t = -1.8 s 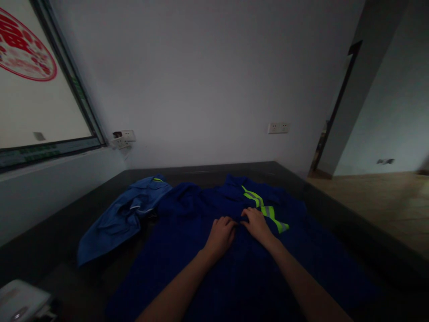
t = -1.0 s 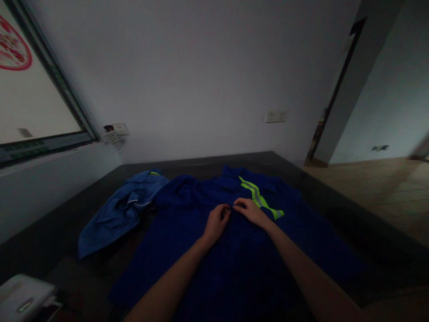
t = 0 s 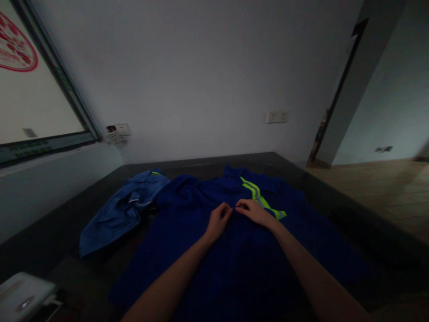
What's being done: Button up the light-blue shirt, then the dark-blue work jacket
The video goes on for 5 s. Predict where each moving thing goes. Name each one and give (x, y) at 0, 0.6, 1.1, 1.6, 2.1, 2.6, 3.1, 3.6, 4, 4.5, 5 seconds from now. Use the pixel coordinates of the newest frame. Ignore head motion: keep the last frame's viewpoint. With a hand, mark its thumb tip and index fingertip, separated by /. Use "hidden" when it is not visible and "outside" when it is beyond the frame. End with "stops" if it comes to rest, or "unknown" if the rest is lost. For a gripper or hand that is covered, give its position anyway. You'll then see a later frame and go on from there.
left hand: (232, 209)/(231, 214) (232, 210)/(231, 215) (230, 209)/(230, 214) (231, 210)/(232, 211) (230, 210)/(230, 214) (228, 211)/(228, 214) (222, 205)/(225, 200) (208, 212)/(213, 202) (212, 210)/(211, 208) (221, 215)/(222, 215) (215, 211)/(217, 207)
right hand: (236, 209)/(235, 210) (236, 209)/(236, 210) (236, 207)/(235, 209) (236, 207)/(233, 205) (234, 210)/(231, 210) (232, 210)/(230, 210) (242, 203)/(239, 202) (251, 196)/(250, 194) (259, 194)/(255, 192) (228, 214)/(220, 203) (227, 216)/(228, 212)

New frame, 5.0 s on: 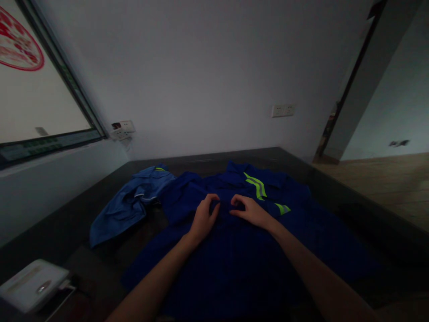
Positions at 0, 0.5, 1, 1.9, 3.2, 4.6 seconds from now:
left hand: (218, 205)/(220, 202) (222, 209)/(224, 206) (224, 208)/(224, 209) (223, 207)/(223, 210) (225, 209)/(226, 200) (225, 213)/(225, 210)
right hand: (231, 211)/(231, 207) (230, 207)/(228, 206) (229, 208)/(226, 208) (230, 203)/(231, 204) (232, 204)/(226, 201) (230, 208)/(222, 208)

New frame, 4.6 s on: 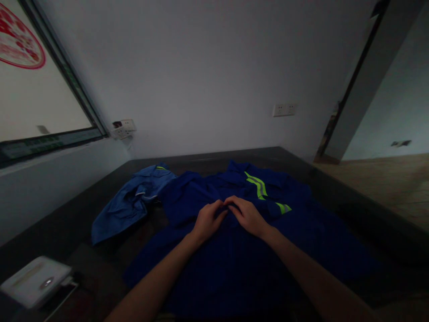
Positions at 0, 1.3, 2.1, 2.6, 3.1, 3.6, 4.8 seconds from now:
left hand: (226, 212)/(226, 209) (220, 203)/(221, 195) (209, 203)/(209, 194) (212, 199)/(212, 198) (225, 205)/(225, 206) (219, 205)/(223, 205) (225, 207)/(224, 210)
right hand: (230, 207)/(223, 206) (229, 207)/(229, 201) (244, 196)/(247, 201) (252, 186)/(260, 197) (229, 205)/(226, 200) (230, 203)/(231, 201) (230, 204)/(232, 201)

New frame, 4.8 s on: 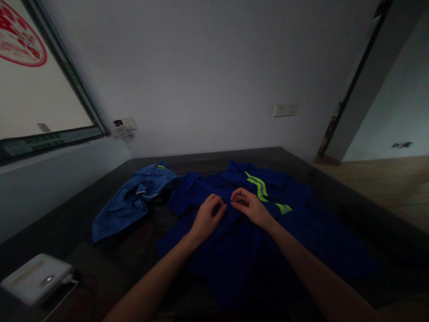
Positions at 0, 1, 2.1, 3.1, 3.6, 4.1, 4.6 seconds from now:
left hand: (225, 206)/(225, 209) (222, 206)/(222, 209) (225, 208)/(226, 202) (211, 195)/(214, 191) (223, 203)/(222, 198) (220, 201)/(217, 196) (222, 205)/(223, 199)
right hand: (230, 204)/(232, 200) (226, 208)/(226, 206) (231, 205)/(227, 205) (252, 184)/(252, 184) (248, 187)/(250, 190) (248, 188)/(242, 180) (232, 201)/(232, 201)

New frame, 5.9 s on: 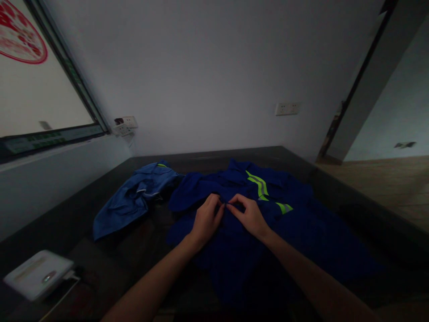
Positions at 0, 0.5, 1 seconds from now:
left hand: (222, 206)/(223, 207) (226, 204)/(226, 194) (219, 198)/(224, 199)

